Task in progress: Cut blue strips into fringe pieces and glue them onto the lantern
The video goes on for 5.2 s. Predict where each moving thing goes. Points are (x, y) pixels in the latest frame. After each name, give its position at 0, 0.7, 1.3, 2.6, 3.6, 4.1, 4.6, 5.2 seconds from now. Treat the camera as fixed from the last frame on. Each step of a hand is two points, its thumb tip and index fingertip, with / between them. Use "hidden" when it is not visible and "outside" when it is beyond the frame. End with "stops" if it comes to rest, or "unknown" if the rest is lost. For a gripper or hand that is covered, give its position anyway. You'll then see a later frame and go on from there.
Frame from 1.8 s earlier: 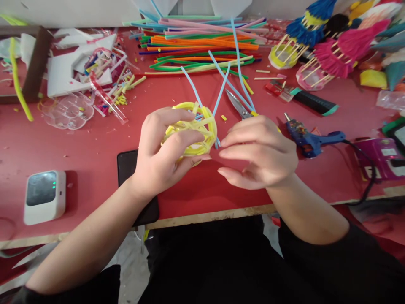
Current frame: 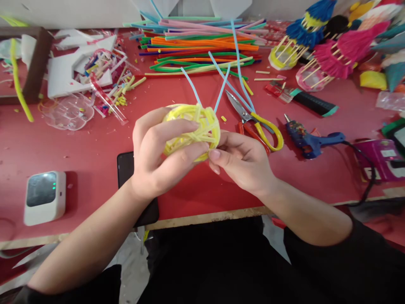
yellow lantern frame: (192, 133) (193, 133) (184, 128) (192, 133) (175, 125) (151, 108) (148, 81) (152, 74)
left hand: (201, 154)/(203, 148) (202, 156)/(203, 151) (202, 151)/(198, 143) (201, 150)/(201, 151) (192, 142)/(185, 110) (176, 128)/(137, 78) (167, 96)/(130, 47) (225, 157)/(225, 142)
right hand: (208, 154)/(209, 158) (208, 152)/(214, 158) (217, 144)/(218, 149) (212, 155)/(214, 155) (221, 140)/(224, 160) (214, 145)/(217, 156) (219, 154)/(228, 162) (225, 133)/(221, 159)

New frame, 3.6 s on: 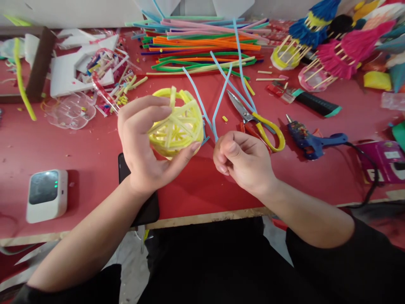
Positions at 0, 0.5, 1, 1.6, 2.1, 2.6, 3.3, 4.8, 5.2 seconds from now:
yellow lantern frame: (176, 124) (153, 108) (150, 81) (154, 75) stops
long light blue pipe cleaners: (211, 104) (211, 104) (211, 104) (211, 104) (211, 104) (211, 104) (188, 36) (200, 30) (203, 33)
left hand: (193, 142)/(186, 110) (177, 128)/(139, 77) (168, 95)/(132, 46) (226, 157)/(226, 142) (201, 153)/(213, 155) (122, 92)/(108, 104) (234, 125)/(229, 134) (224, 98)/(226, 107) (224, 105)/(223, 114)
right hand: (222, 140)/(225, 160) (215, 145)/(218, 156) (220, 154)/(229, 162) (226, 133)/(222, 159) (204, 153)/(201, 164) (222, 124)/(225, 132) (222, 130)/(224, 142) (211, 148)/(224, 133) (213, 147)/(215, 140)

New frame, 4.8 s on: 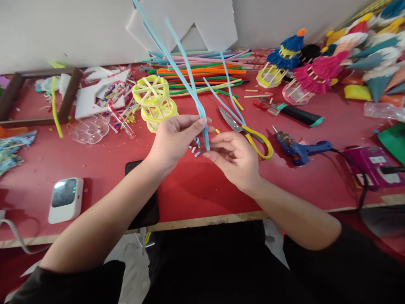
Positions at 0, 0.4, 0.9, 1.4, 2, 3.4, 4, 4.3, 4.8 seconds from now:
long light blue pipe cleaners: (184, 80) (186, 81) (189, 82) (203, 72) (188, 88) (180, 145) (236, 84) (247, 96) (239, 88)
left hand: (209, 118)/(212, 125) (210, 123)/(210, 130) (214, 124)/(215, 130) (223, 137)/(220, 141) (212, 131)/(212, 139) (188, 184)/(185, 190) (204, 157)/(208, 164) (209, 155)/(208, 163) (209, 155)/(211, 148)
right hand: (201, 157)/(211, 145) (204, 156)/(204, 151) (206, 153)/(204, 153) (204, 160)/(201, 164) (203, 163)/(219, 167) (356, 62)/(330, 89) (207, 141)/(209, 145) (212, 140)/(213, 141) (208, 144)/(210, 141)

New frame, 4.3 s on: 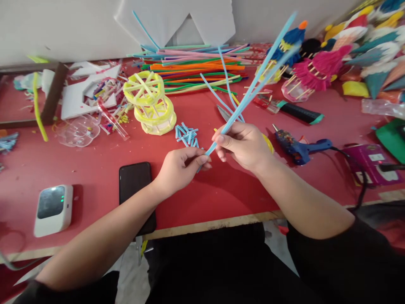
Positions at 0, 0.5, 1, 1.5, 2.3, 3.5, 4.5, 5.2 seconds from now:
long light blue pipe cleaners: (250, 95) (241, 85) (232, 91) (226, 96) (220, 104) (217, 105) (240, 106) (227, 124)
left hand: (209, 157)/(208, 166) (209, 158)/(210, 150) (211, 171)/(211, 161) (219, 183)/(212, 171) (217, 184)/(221, 173) (216, 191)/(220, 182) (213, 194)/(225, 202) (216, 193)/(223, 193)
right hand: (213, 142)/(213, 143) (208, 147)/(210, 143) (215, 141)/(214, 142) (213, 144)/(215, 145) (215, 147)/(213, 149) (214, 174)/(212, 169) (224, 190)/(220, 181) (214, 176)/(217, 171)

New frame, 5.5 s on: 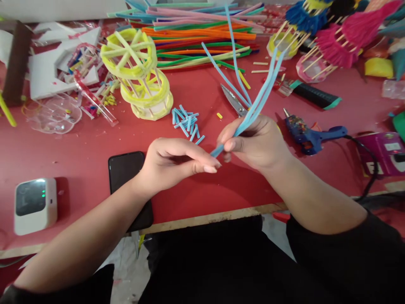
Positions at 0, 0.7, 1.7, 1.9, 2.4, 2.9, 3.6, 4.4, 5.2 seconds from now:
long light blue pipe cleaners: (259, 101) (286, 81) (271, 72) (273, 67) (245, 79) (249, 83) (255, 77) (225, 101) (189, 73)
left hand: (221, 174)/(214, 174) (188, 143)/(186, 141) (225, 152)/(211, 159) (223, 151)/(206, 156) (225, 157)/(210, 152) (222, 159)/(211, 150) (223, 164)/(216, 155) (229, 168)/(208, 156) (215, 140)/(188, 143)
right hand: (222, 147)/(225, 143) (224, 133)/(225, 132) (214, 159)/(218, 147) (211, 158)/(214, 145) (214, 157)/(215, 146) (223, 141)/(223, 139) (218, 151)/(220, 143) (211, 170)/(213, 162) (206, 151)/(205, 158)

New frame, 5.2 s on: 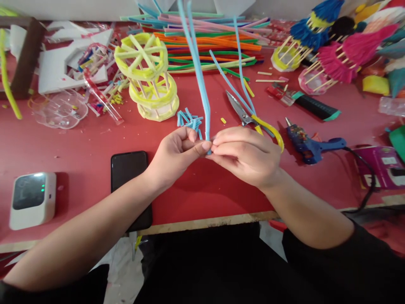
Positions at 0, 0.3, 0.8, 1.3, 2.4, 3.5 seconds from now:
long light blue pipe cleaners: (200, 78) (192, 76) (215, 80) (215, 82) (204, 84) (187, 90)
left hand: (221, 143)/(194, 145) (222, 148)/(194, 145) (216, 158)/(202, 153) (218, 166)/(222, 169) (218, 158)/(220, 136) (214, 152)/(212, 126)
right hand: (211, 154)/(210, 160) (207, 155)/(214, 139) (204, 156)/(213, 156) (211, 152)/(219, 154) (206, 148)/(208, 151) (204, 159)/(205, 155)

